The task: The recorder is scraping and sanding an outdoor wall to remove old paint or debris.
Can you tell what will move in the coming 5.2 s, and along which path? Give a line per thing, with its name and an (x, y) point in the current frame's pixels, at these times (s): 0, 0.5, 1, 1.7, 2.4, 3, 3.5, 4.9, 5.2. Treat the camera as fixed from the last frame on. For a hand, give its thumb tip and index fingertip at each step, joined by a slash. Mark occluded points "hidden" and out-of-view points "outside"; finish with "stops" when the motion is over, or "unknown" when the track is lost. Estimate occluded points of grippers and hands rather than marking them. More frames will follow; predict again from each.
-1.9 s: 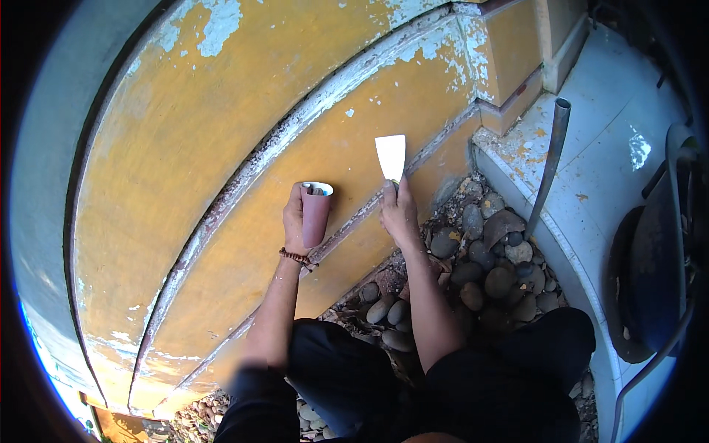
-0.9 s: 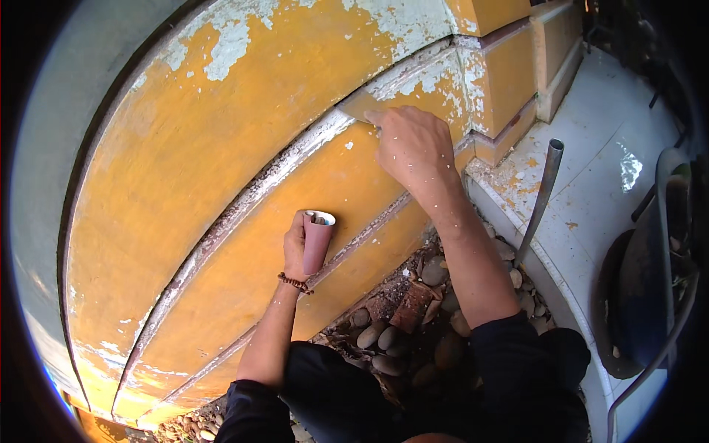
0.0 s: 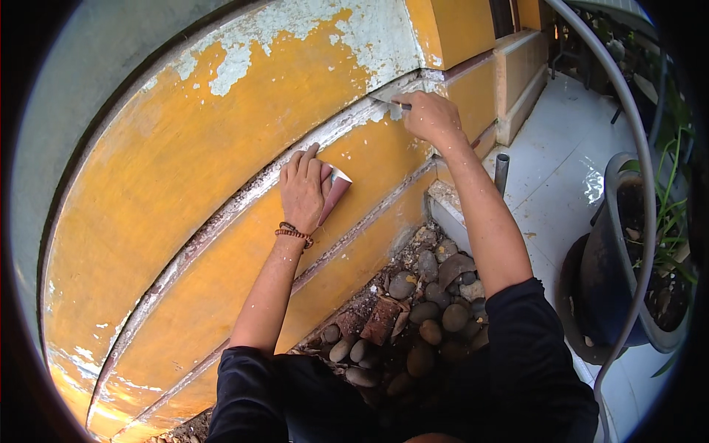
metal scraper with black and yellow handle: (394, 104) (396, 100) (345, 92) outside (357, 23) (360, 43) (362, 31) (357, 1) (374, 4)
curled reddish-brown sandpaper sheet: (333, 192) (339, 200) (343, 198) (348, 198) (350, 195) (352, 196) (360, 140) (352, 111) (352, 110)
left hand: (327, 171)/(319, 163) (331, 180)/(321, 176) (336, 182)/(327, 177) (341, 180)/(334, 176) (340, 178)/(334, 175) (341, 177)/(335, 174) (347, 124)/(340, 115) (340, 95)/(332, 86) (341, 95)/(332, 86)
right hand: (414, 118)/(396, 106) (416, 118)/(399, 105) (358, 110)/(349, 84) outside (363, 41)/(365, 26) (363, 57)/(365, 41) (364, 45)/(365, 29) (367, 7)/outside (382, 7)/outside

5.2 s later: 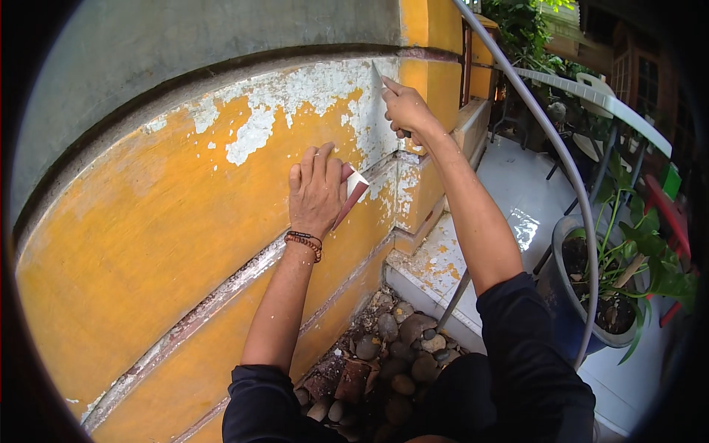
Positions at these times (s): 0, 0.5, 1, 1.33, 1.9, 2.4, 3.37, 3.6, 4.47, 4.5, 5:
metal scraper with black and yellow handle: (381, 83) (397, 81) (412, 60) (405, 55) (420, 50) (402, 50) (419, 88) (399, 66) (407, 66) (406, 64) (407, 89)
right hand: (391, 89)/(387, 77) (397, 90)/(396, 95) (419, 77)/(424, 78) (419, 69)/(417, 66) (445, 54)/(439, 47) (413, 60)/(417, 49) (427, 94)/(425, 83) (416, 71)/(415, 74) (419, 72)/(420, 81) (421, 72)/(422, 80) (420, 97)/(420, 102)

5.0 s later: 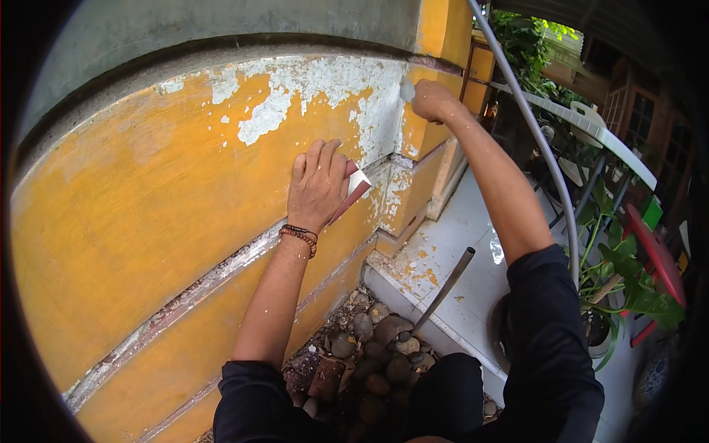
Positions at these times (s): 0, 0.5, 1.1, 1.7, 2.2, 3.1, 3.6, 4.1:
metal scraper with black and yellow handle: (412, 95) (409, 98) (405, 101) (420, 98) (406, 133) (424, 152) (426, 130) (430, 159)
curled reddish-brown sandpaper sheet: (354, 189) (357, 188) (351, 190) (353, 191) (321, 217) stops
left hand: (344, 170)/(338, 160) (341, 168)/(339, 158) (340, 173)/(337, 164) (342, 172)/(340, 161) (319, 203)/(303, 200) (299, 203)/(297, 197) stops
right hand: (424, 105)/(422, 110) (412, 106)/(409, 106) (413, 119)/(417, 121) (430, 104)/(430, 103) (409, 145)/(410, 140) (440, 151)/(447, 146) (432, 150)/(438, 141) (441, 168)/(447, 161)

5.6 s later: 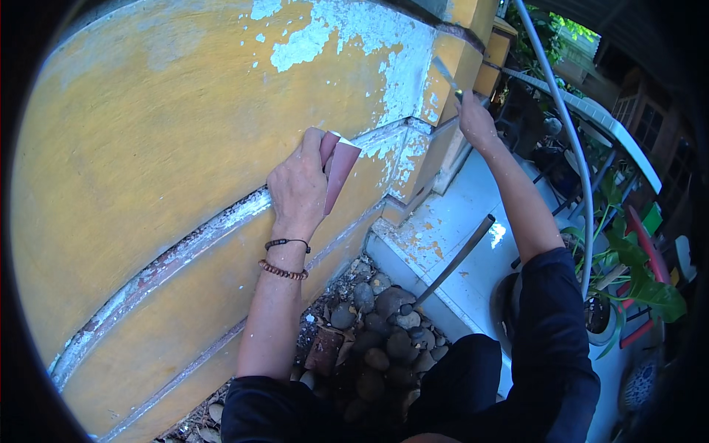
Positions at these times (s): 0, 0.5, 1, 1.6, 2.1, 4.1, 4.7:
metal scraper with black and yellow handle: (453, 85) (443, 106) (444, 112) (453, 118) (446, 120) (444, 85) (456, 74)
curled reddish-brown sandpaper sheet: (339, 168) (418, 96) (405, 87) (397, 81) (405, 86) stops
left hand: (321, 149)/(318, 145) (415, 90)/(397, 85) (411, 81)/(387, 81) (404, 71)/(399, 86) (415, 75)/(401, 77) (409, 69)/(402, 72) (410, 70)/(402, 76)
right hand: (460, 106)/(464, 101) (458, 116)/(461, 112) (456, 129)/(456, 121) (467, 132)/(468, 126) (459, 126)/(462, 122) (458, 98)/(464, 94) (459, 95)/(468, 94)

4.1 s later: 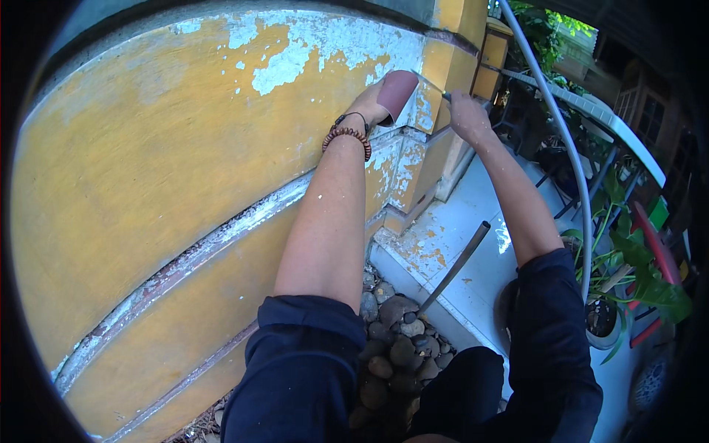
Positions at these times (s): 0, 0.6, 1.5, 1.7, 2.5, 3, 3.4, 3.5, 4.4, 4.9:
metal scraper with black and yellow handle: (440, 91) (451, 80) (443, 127) (444, 104) (442, 51) (410, 66) (398, 85) (376, 102) (314, 124) (330, 102)
curled reddish-brown sandpaper sheet: (397, 95) (399, 96) (393, 92) (391, 130) (363, 196) (343, 183) (314, 168) (294, 173) (272, 173) (276, 159)
left hand: (402, 78)/(397, 80) (403, 79)/(397, 84) (399, 82)/(396, 83) (396, 125)/(383, 98) (358, 178)/(356, 161) (339, 168)/(337, 149) (307, 155)/(299, 132) (291, 156)/(284, 134) (271, 144)/(272, 120) (276, 126)/(272, 97)
right hand: (455, 103)/(461, 99) (455, 100)/(465, 98) (460, 136)/(462, 130) (458, 119)/(461, 114) (464, 46)/(453, 43) (424, 87)/(426, 83) (390, 124)/(401, 94) (378, 142)/(386, 110) (331, 181)/(323, 131) (341, 165)/(336, 109)

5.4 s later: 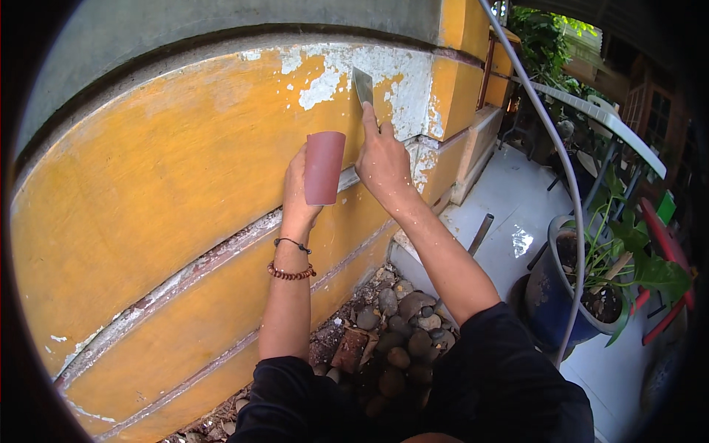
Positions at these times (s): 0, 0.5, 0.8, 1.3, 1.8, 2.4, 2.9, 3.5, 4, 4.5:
metal scraper with black and yellow handle: (367, 102) (346, 152) (317, 149) (302, 109) (295, 152) (274, 149) (280, 121) (310, 138) (307, 134) (318, 161)
curled reddish-brown sandpaper sheet: (323, 168) (319, 213) (295, 213) (293, 178) (298, 220) (275, 222) (278, 193) (307, 202) (307, 196) (324, 219)
left hand: (326, 155)/(330, 146) (336, 170)/(343, 177) (303, 153)/(315, 158) (298, 113)/(302, 126) (289, 155)/(300, 161) (267, 152)/(273, 158) (275, 127)/(289, 136) (305, 137)/(313, 147) (304, 135)/(310, 142) (316, 160)/(327, 154)
right hand: (366, 160)/(370, 113) (353, 200)/(348, 150) (337, 200)/(349, 136) (374, 189)/(371, 132) (390, 196)/(377, 148) (414, 175)/(408, 129) (439, 164)/(437, 117) (461, 160)/(457, 117) (460, 161)/(453, 121) (427, 176)/(415, 141)

